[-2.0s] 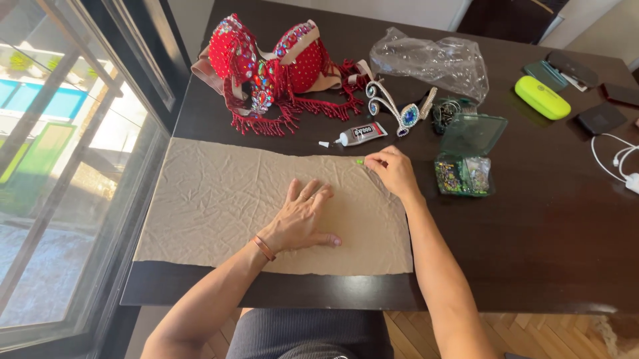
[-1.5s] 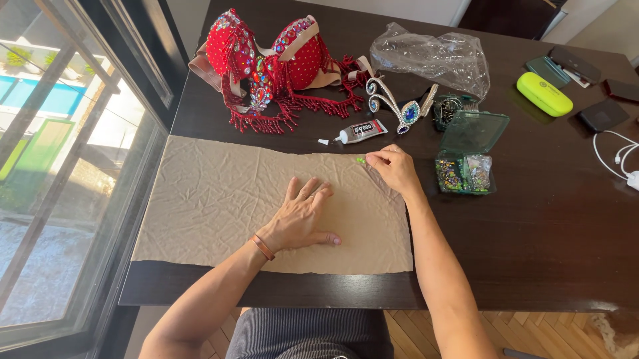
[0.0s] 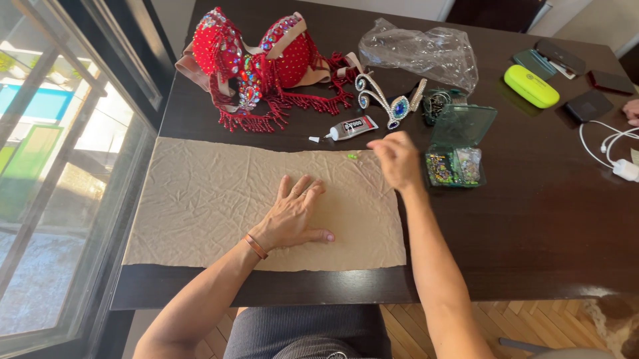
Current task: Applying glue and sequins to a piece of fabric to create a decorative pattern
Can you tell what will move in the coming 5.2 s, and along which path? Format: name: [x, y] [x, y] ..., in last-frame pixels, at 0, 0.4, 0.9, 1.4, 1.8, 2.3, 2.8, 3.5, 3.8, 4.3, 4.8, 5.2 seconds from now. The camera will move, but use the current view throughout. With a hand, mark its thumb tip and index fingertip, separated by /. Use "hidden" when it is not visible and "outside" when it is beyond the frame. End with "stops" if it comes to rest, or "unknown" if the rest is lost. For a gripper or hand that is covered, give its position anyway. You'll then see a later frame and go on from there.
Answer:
green plastic sequin box with hinged lid: [457, 149] [457, 149] [457, 149] [457, 149] [457, 149] [457, 149] [457, 149] [457, 147] [449, 149] [440, 151] [437, 157] [437, 157]
left hand: [334, 242]/[322, 191] [336, 240]/[323, 191] [336, 242]/[322, 192] [336, 242]/[323, 192] [336, 242]/[323, 191] [337, 234]/[323, 187] [333, 225]/[323, 186] [334, 223]/[324, 186] [334, 221]/[324, 185] [333, 220]/[323, 184] [332, 214]/[322, 181] [363, 186]/[362, 177]
right hand: [376, 145]/[371, 145] [449, 167]/[447, 164] [446, 169]/[444, 172] [441, 169]/[443, 171] [443, 166]/[446, 167] [449, 159]/[450, 156] [438, 164]/[433, 161] [435, 166]/[430, 164] [422, 166]/[419, 165] [417, 178]/[414, 178] [418, 175]/[419, 172] [396, 168]/[394, 165]

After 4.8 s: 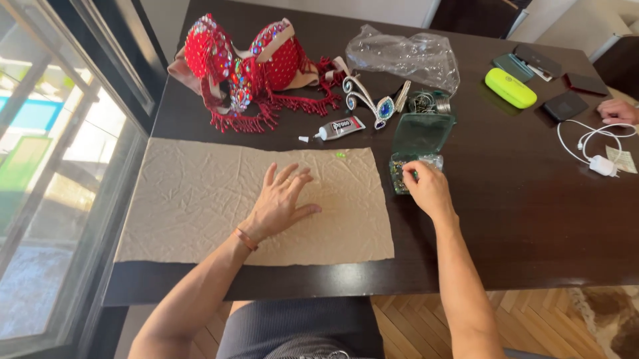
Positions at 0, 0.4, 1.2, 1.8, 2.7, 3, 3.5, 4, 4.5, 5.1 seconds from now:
B-7000 glue tube: [340, 128] [340, 128] [335, 129] [349, 111] [377, 137] [377, 138] [373, 138] [381, 136] [376, 138] [383, 136]
left hand: [320, 211]/[310, 179] [350, 182]/[348, 174] [300, 168]/[298, 161] [309, 186]/[307, 183] [317, 191]/[314, 187] stops
right hand: [403, 173]/[404, 170] [380, 166]/[379, 163] [319, 119]/[355, 119] [352, 111]/[352, 114] [365, 140]/[377, 134] [364, 140]/[377, 134] [362, 142]/[373, 136] [366, 141]/[380, 133] [364, 142]/[379, 133] [370, 141]/[384, 133]

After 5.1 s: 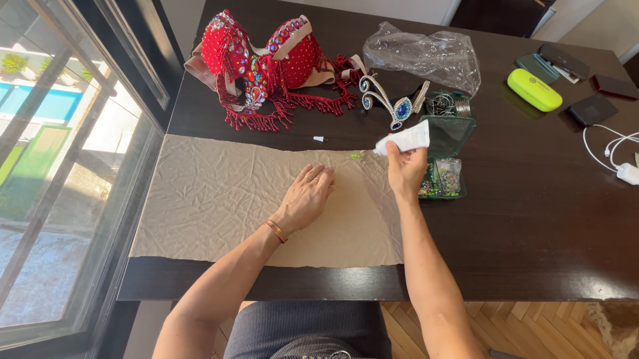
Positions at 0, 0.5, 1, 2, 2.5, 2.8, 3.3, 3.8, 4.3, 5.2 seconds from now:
B-7000 glue tube: [403, 139] [437, 130] [385, 136] [353, 135] [360, 135] stops
left hand: [333, 190]/[330, 184] [333, 188]/[329, 183] [331, 187]/[329, 182] [330, 186]/[329, 181] [348, 193]/[345, 189] [348, 195]/[346, 192] [344, 197]/[343, 187] [341, 201]/[337, 192] stops
right hand: [390, 143]/[404, 135] [440, 121]/[439, 126] [411, 135]/[391, 135] [356, 131]/[351, 117] [350, 189]/[347, 183] [349, 193]/[347, 190] [378, 154]/[380, 151] [367, 160]/[366, 156] [365, 160]/[363, 155] [376, 162]/[364, 160]

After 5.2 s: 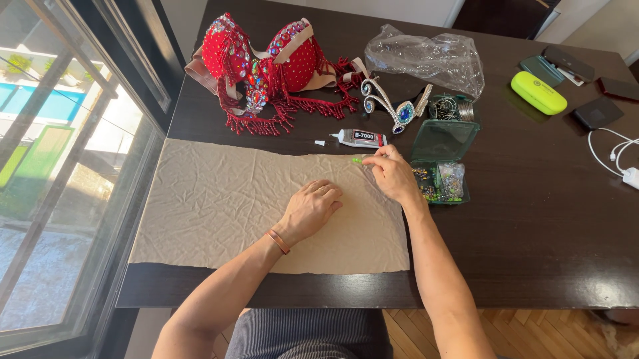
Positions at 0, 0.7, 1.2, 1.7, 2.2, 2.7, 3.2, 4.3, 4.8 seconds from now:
right hand: [377, 165]/[365, 164] [438, 176]/[437, 171] [413, 177]/[412, 179] [419, 174]/[418, 176] [371, 166]/[370, 163] [368, 167]/[367, 164] [377, 169]/[368, 165] [366, 168]/[368, 164] [367, 161]/[372, 162]

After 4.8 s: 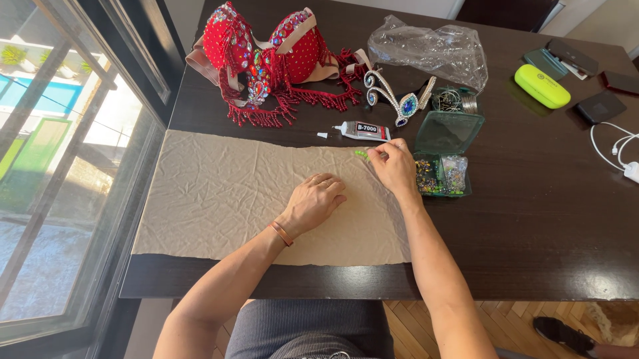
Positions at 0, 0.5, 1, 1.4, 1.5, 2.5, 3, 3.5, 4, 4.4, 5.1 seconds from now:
right hand: [370, 153]/[375, 154] [377, 159]/[368, 155] [377, 159]/[371, 154] [369, 160]/[370, 156] [368, 159]/[370, 157] [372, 153]/[370, 154] [371, 154]/[371, 154] [372, 155]/[372, 155] [442, 177]/[440, 180] [441, 187]/[439, 188] [442, 191]/[440, 190]

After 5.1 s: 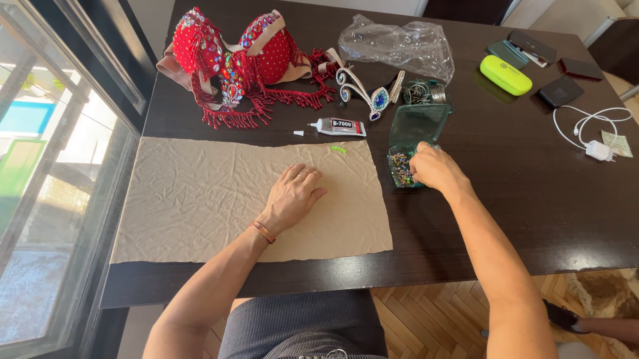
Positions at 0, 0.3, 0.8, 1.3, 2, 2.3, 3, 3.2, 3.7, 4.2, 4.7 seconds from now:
B-7000 glue tube: [339, 127] [339, 127] [339, 127] [339, 127] [339, 127] [339, 127] [342, 114] [359, 118] [385, 129] [384, 130] [376, 132]
left hand: [326, 190]/[320, 174] [326, 190]/[320, 175] [326, 189]/[320, 174] [324, 192]/[319, 178] [320, 177]/[322, 172] [312, 171]/[313, 168] [319, 187]/[319, 181] [319, 188]/[319, 181] [322, 191]/[320, 185] stops
right hand: [418, 180]/[416, 180] [410, 180]/[411, 181] [406, 176]/[409, 181] [407, 171]/[412, 177] [322, 172]/[323, 175] [332, 140]/[330, 129] [340, 120]/[346, 110] [356, 115]/[369, 94] [376, 130]/[373, 116] [368, 132]/[371, 137] [359, 134]/[363, 139]

